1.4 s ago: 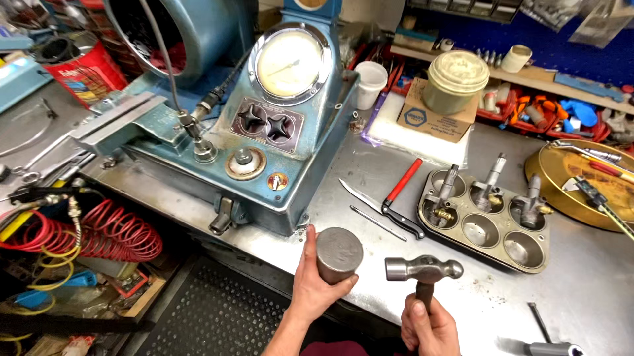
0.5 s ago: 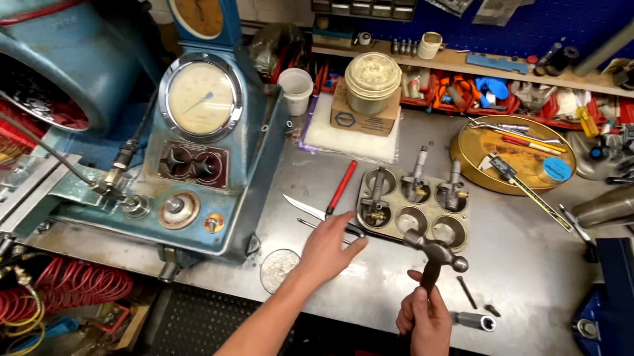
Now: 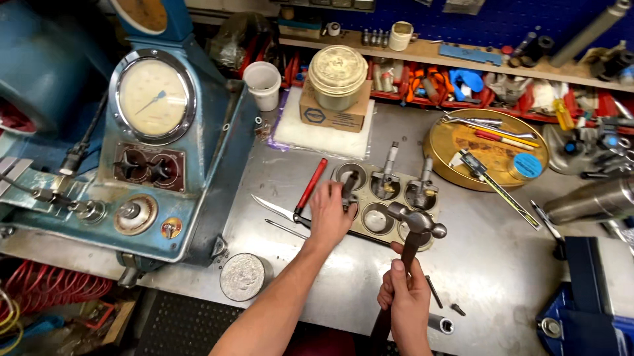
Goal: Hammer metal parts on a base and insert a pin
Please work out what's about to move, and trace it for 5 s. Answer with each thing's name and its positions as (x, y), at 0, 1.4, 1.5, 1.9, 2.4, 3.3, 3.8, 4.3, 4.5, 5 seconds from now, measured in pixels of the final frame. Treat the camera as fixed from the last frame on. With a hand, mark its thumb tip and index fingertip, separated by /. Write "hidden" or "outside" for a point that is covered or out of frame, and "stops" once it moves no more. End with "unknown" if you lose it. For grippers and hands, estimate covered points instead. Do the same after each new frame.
ball-peen hammer: (411, 243) (241, 291) (241, 290) (262, 282) (252, 278) (251, 285) (259, 289) (256, 284) (257, 275) (254, 277)
metal fuel injector with brass fitting: (348, 190) (202, 313) (208, 309) (213, 300) (218, 301) (204, 311) (207, 301) (212, 299) (210, 300) (216, 301)
left hand: (353, 206)/(339, 190) (213, 323)/(193, 289) (213, 319)/(203, 295) (201, 306)/(207, 300) (200, 301)/(210, 304) (207, 316)/(194, 290) (204, 312)/(204, 294) (204, 309)/(206, 294) (202, 310)/(205, 296) (204, 308)/(214, 303)
right hand: (395, 261)/(388, 246) (262, 329)/(250, 284) (259, 325)/(250, 279) (289, 336)/(297, 328) (290, 346)/(275, 299) (292, 341)/(273, 299) (299, 347)/(282, 302) (296, 339)/(282, 293) (296, 339)/(282, 291) (292, 339)/(277, 291)

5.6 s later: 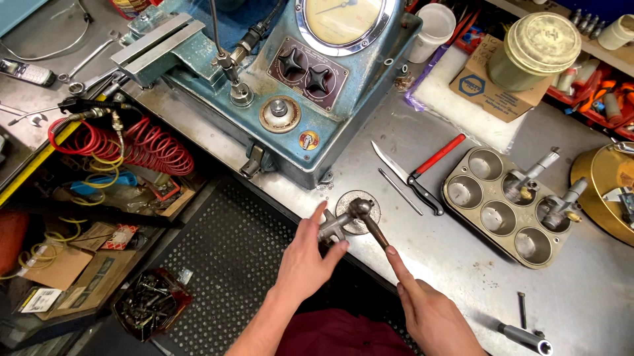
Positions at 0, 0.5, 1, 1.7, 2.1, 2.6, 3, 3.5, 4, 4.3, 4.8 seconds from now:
ball-peen hammer: (373, 228) (382, 222) (383, 216) (385, 217) (395, 215) (380, 225) (383, 219) (391, 214) (408, 215) (385, 219) (399, 215)
left hand: (342, 239)/(322, 204) (341, 240)/(331, 212) (344, 231)/(337, 220) (340, 222)/(321, 247) (337, 217)/(325, 245) (335, 213)/(344, 249) (330, 211)/(340, 251) (324, 214)/(338, 255) (324, 216)/(340, 257) (319, 218)/(336, 247) (343, 236)/(340, 213)
right hand: (400, 293)/(392, 248) (408, 287)/(404, 241) (410, 285)/(404, 239) (409, 286)/(403, 239) (414, 284)/(411, 238) (414, 291)/(406, 245) (412, 286)/(403, 239) (416, 288)/(412, 239) (418, 287)/(418, 242) (411, 283)/(403, 240) (422, 283)/(418, 237)

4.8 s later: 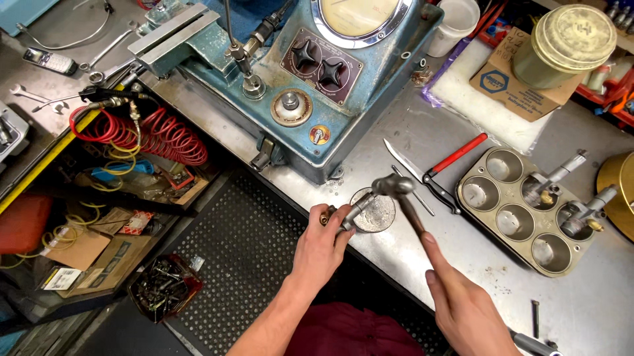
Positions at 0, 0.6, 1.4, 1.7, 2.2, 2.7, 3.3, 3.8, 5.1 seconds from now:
ball-peen hammer: (408, 211) (386, 215) (386, 207) (395, 211) (398, 210) (417, 216) (390, 218) (441, 222) (572, 298)
metal fuel injector with brass fitting: (349, 216) (343, 217) (341, 209) (342, 212) (348, 214) (349, 219) (345, 226) (353, 231) hidden
left hand: (350, 230)/(348, 206) (351, 224)/(347, 204) (341, 209)/(339, 214) (337, 202)/(339, 214) (339, 201)/(343, 209) (337, 206)/(343, 221) (342, 208)/(349, 235) (350, 210)/(366, 242) (578, 186)/(547, 166)
right hand: (429, 281)/(428, 234) (419, 281)/(415, 236) (415, 275)/(411, 228) (418, 274)/(416, 231) (422, 277)/(417, 231) (436, 288)/(434, 243) (423, 289)/(414, 243) (455, 295)/(457, 250) outside/(576, 329)

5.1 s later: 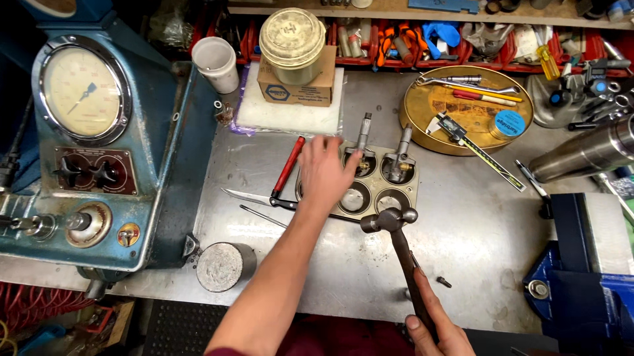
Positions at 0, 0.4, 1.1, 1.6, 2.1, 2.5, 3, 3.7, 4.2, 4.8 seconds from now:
ball-peen hammer: (401, 247) (417, 263) (263, 276) (222, 270) (232, 267) (231, 263) (233, 265) (225, 268) (244, 257) (238, 255)
metal fuel injector with brass fitting: (362, 146) (369, 123) (206, 272) (194, 278) (193, 283) (192, 281) (201, 280) (201, 290) stops
left hand: (360, 152)/(339, 145) (376, 130)/(366, 131) (204, 293)/(200, 257) (190, 294)/(178, 267) (181, 296)/(186, 277) (180, 294)/(186, 278) (195, 298)/(190, 274) (188, 306)/(193, 290) (171, 302)/(190, 296) (177, 294)/(186, 302)
right hand: (410, 318)/(417, 271) (423, 329)/(433, 287) (294, 341)/(287, 287) (261, 327)/(242, 279) (271, 323)/(252, 280) (268, 320)/(253, 273) (271, 323)/(257, 275) (270, 330)/(250, 282) (276, 322)/(259, 277) (281, 320)/(261, 275)

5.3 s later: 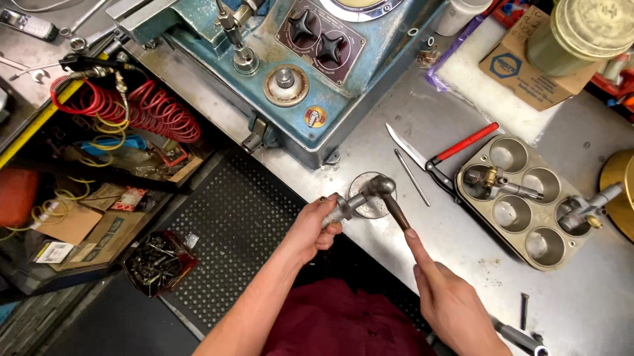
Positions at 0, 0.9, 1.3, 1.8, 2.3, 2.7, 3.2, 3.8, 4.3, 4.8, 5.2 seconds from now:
ball-peen hammer: (393, 207) (401, 203) (412, 204) (401, 205) (415, 200) (430, 201) (396, 205) (398, 202) (430, 212) (408, 208) (410, 206)
left hand: (333, 199)/(335, 202) (343, 218)/(335, 198) (339, 216)/(332, 204) (343, 211)/(339, 209) (338, 202)/(340, 220) (336, 197)/(327, 223) (331, 195)/(326, 214) (336, 195)/(339, 214) (361, 220)/(352, 212) (356, 210)/(338, 225) (353, 205)/(343, 225)
right hand: (420, 273)/(420, 228) (423, 276)/(422, 227) (428, 279)/(429, 229) (423, 275)/(424, 228) (428, 276)/(429, 227) (433, 278)/(442, 230) (420, 277)/(423, 230) (418, 273)/(414, 226) (431, 280)/(440, 234) (425, 279)/(429, 229) (425, 283)/(428, 233)

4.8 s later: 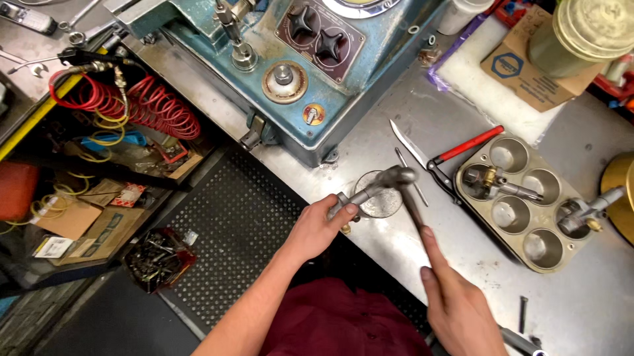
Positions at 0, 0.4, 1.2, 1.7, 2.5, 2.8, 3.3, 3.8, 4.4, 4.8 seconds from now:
ball-peen hammer: (409, 202) (411, 200) (436, 213) (603, 274) outside outside outside outside outside outside
metal fuel injector with brass fitting: (350, 204) (355, 201) (354, 205) (459, 206) (587, 178) (583, 184) (578, 168) (564, 171) stops
metal fuel injector with brass fitting: (587, 212) (587, 212) (587, 212) (587, 212) (587, 212) (587, 212) (587, 212) (604, 203) (581, 193) (595, 213)
left hand: (356, 203)/(339, 219) (353, 199)/(343, 219) (344, 189)/(364, 218) (459, 201)/(476, 215) (589, 182)/(592, 172) (584, 188)/(590, 177) (593, 175)/(579, 166) outside/(615, 195) (593, 230)/(595, 210) (592, 225)/(607, 216)
right hand: (426, 274)/(430, 223) (426, 278)/(430, 227) (435, 282)/(441, 236) (553, 341)/(608, 308) outside outside outside outside outside/(620, 296) outside/(622, 311)

